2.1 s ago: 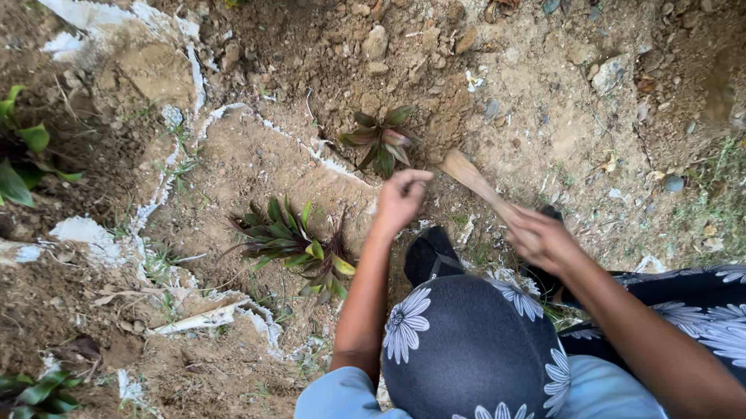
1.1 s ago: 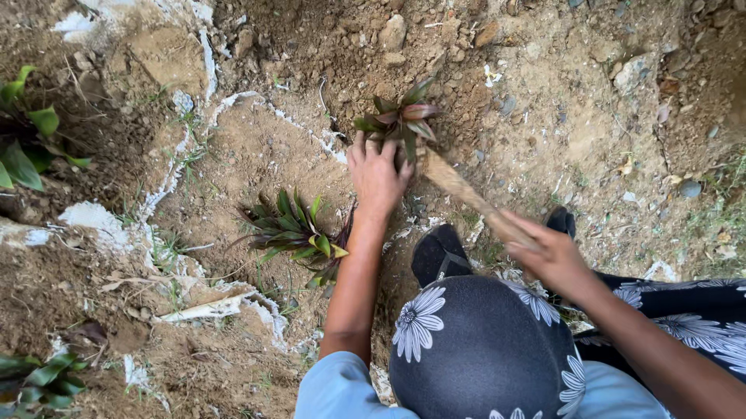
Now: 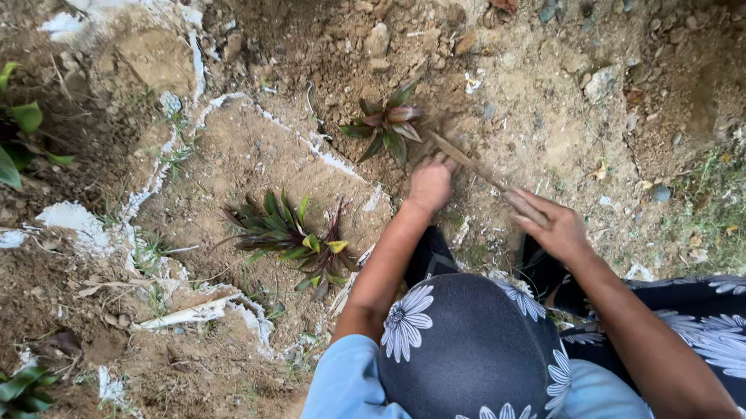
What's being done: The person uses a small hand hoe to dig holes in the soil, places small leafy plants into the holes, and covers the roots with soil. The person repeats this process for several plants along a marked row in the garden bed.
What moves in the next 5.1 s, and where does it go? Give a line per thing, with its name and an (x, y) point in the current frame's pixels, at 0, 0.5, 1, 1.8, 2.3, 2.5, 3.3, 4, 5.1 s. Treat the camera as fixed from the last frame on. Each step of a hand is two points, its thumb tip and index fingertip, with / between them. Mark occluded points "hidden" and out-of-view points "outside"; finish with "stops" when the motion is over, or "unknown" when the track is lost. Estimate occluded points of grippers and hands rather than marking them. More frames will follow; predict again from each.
flat-bladed digging tool with wooden handle: (486, 175) (474, 159) (464, 150) (578, 136) (577, 148) (579, 158) (573, 198) (574, 218) (541, 195)
left hand: (443, 172)/(456, 153) (427, 172)/(431, 156) (391, 172)/(380, 150) (366, 301)/(363, 285) (398, 350)/(377, 334) (398, 344)/(377, 329) (391, 320)/(373, 304) (382, 293)/(363, 275) (383, 298)/(364, 280)
right hand: (514, 219)/(517, 188) (494, 212)/(499, 182) (491, 206)/(493, 177) (590, 147)/(606, 145) (589, 151)/(597, 135) (594, 166)/(601, 154) (583, 195)/(594, 182) (569, 221)/(584, 221) (552, 210)/(542, 188)

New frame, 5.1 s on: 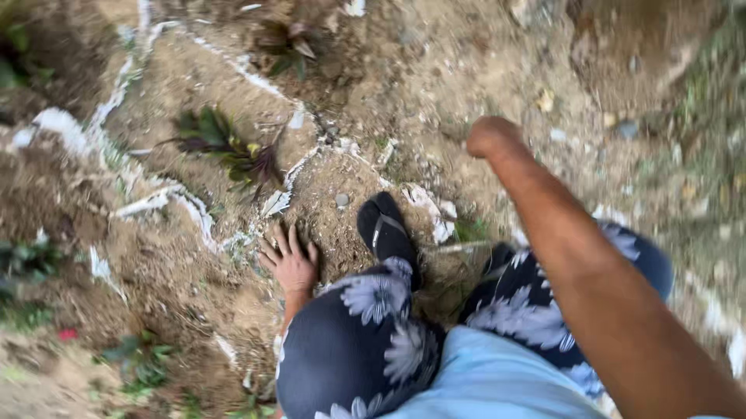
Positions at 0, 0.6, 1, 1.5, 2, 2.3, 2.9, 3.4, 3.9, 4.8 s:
flat-bladed digging tool with wooden handle: (464, 142) (440, 143) (427, 131) (320, 108) (306, 121) (322, 116) (300, 117) (305, 132) (312, 123) (323, 106)
bunch of green and purple leafy cuttings: (227, 147) (227, 147) (227, 147) (227, 147) (227, 147) (227, 147) (227, 147) (207, 125) (195, 133) (194, 132)
left hand: (311, 242)/(292, 225) (296, 216)/(270, 204) (312, 133)/(308, 111) (299, 145)/(291, 120) (290, 139)/(287, 129) (287, 138)/(292, 138) (258, 136)/(259, 130) (240, 129)/(260, 125) (239, 144)/(248, 142) (270, 171)/(268, 163)
right hand: (471, 158)/(467, 134) (464, 163)/(450, 144) (455, 158)/(449, 133) (341, 139)/(335, 113) (339, 149)/(322, 127) (359, 142)/(339, 113) (326, 142)/(322, 117) (324, 157)/(319, 128) (341, 147)/(335, 125) (367, 144)/(348, 113)

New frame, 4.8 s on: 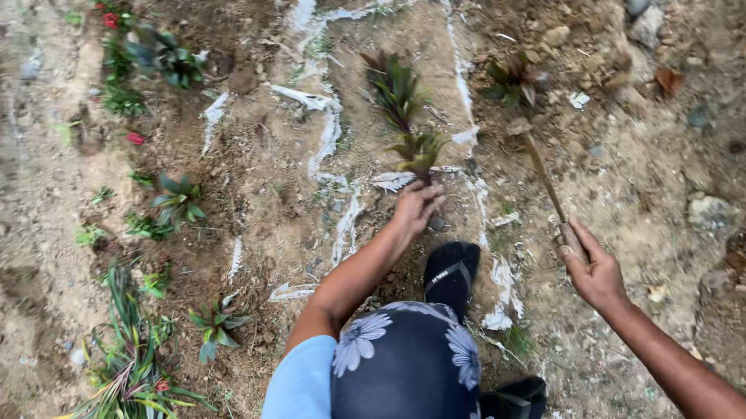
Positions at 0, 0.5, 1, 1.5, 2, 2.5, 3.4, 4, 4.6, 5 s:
flat-bladed digging tool with wooden handle: (552, 196) (491, 150) (503, 182) (505, 199) (572, 225) (529, 213) (567, 211) (557, 179) (573, 157) (588, 114)
bunch of green and purple leafy cuttings: (406, 116) (392, 110) (405, 101) (429, 118) (424, 152) (451, 179) (445, 178) (444, 177) (444, 182) (444, 175)
left hand: (435, 191)/(432, 182) (421, 176)/(417, 162) (414, 145)/(392, 133) (438, 163)/(437, 164) (432, 196)/(428, 195) (448, 220)/(445, 219) (441, 220)/(437, 220) stops
right hand: (562, 250)/(571, 217) (498, 191)/(504, 168) (517, 220)/(522, 198) (521, 246)/(525, 223) (576, 267)/(583, 241) (549, 261)/(552, 239) (572, 230)/(560, 219) (549, 208)/(563, 198) (572, 175)/(583, 155) (575, 157)/(593, 136)

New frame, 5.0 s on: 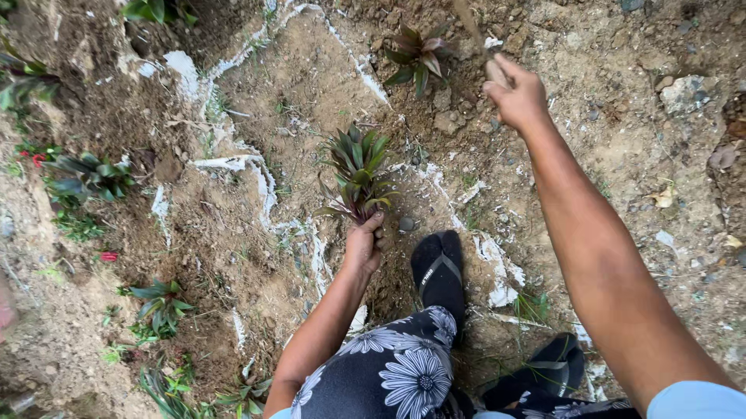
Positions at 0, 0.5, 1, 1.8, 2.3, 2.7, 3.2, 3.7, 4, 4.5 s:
flat-bladed digging tool with wooden handle: (481, 47) (508, 97) (475, 136) (423, 160) (605, 210) (527, 244) (556, 292) (548, 255) (490, 252) (521, 249)
bunch of green and purple leafy cuttings: (359, 176) (364, 172) (348, 180) (334, 174) (364, 180) (379, 184) (384, 187) (382, 190) (383, 190) (402, 190)
left hand: (380, 216)/(377, 217) (386, 212)/(384, 208) (372, 218)/(368, 215) (365, 214)/(361, 210) (383, 220)/(380, 215) (388, 223)/(386, 219) (391, 225)/(388, 223) (388, 227)/(386, 223) (389, 228)/(387, 228) (384, 235)/(365, 214)
right hand: (488, 97)/(499, 66) (492, 152)/(508, 127) (493, 189)/(493, 159) (456, 207)/(455, 180) (623, 260)/(622, 226) (547, 275)/(541, 249) (555, 296)/(548, 274) (559, 290)/(556, 268) (507, 294)/(507, 273) (542, 294)/(547, 265)

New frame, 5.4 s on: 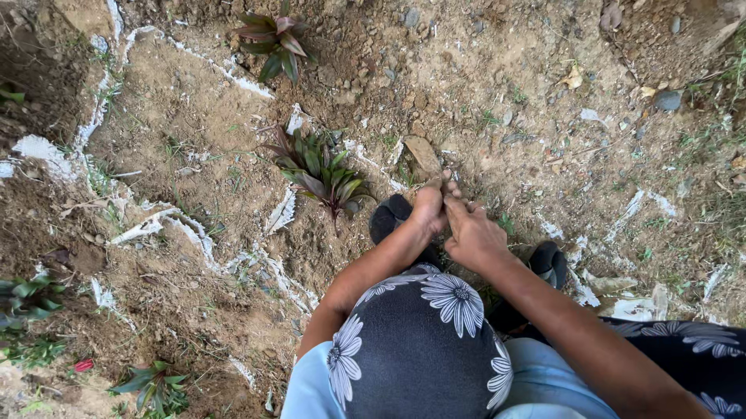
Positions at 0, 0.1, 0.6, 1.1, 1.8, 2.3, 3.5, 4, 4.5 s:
flat-bladed digging tool with wooden handle: (437, 175) (438, 176) (432, 163) (428, 156) (432, 159) (436, 174) (441, 153) (439, 171) (448, 178)
left hand: (439, 177)/(449, 175) (441, 175)/(449, 172) (444, 167)/(453, 165) (445, 153)/(451, 157) (444, 159)/(457, 160) (457, 174)/(465, 183) (451, 158)/(458, 161) (454, 163)/(462, 169) (462, 180)/(465, 181)
right hand: (453, 243)/(450, 196) (450, 240)/(451, 197) (435, 227)/(441, 192) (425, 228)/(437, 191) (451, 230)/(452, 180) (447, 232)/(459, 197) (450, 231)/(460, 179) (455, 227)/(465, 184) (464, 239)/(469, 190)

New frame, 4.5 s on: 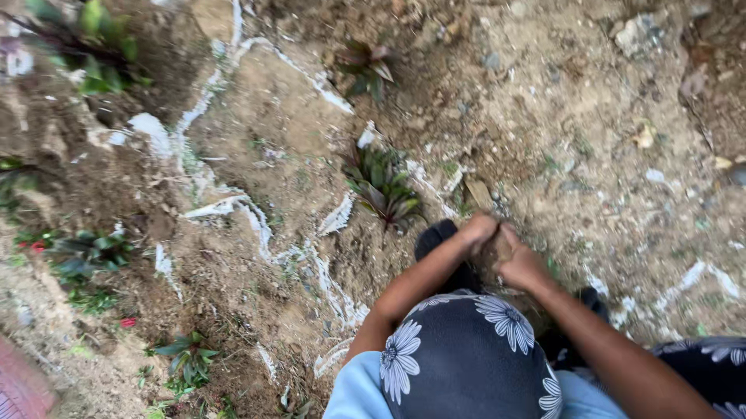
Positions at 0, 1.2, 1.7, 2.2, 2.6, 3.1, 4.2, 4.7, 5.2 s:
flat-bladed digging tool with wooden handle: (487, 209) (483, 197) (456, 191) (487, 197) (480, 185) (479, 187) (485, 210) (502, 194) (493, 185)
left hand: (499, 215)/(502, 217) (492, 200)/(493, 200) (464, 187)/(470, 192) (494, 196)/(499, 203) (490, 186)/(510, 196) (491, 190)/(497, 195) (498, 218)/(498, 225) (514, 190)/(533, 199) (508, 186)/(517, 187)
right hand: (495, 266)/(506, 223) (511, 248)/(509, 208) (476, 236)/(473, 202) (506, 234)/(503, 200) (501, 217)/(499, 196) (497, 224)/(500, 211) (502, 265)/(506, 224) (519, 231)/(517, 211) (499, 232)/(505, 203)

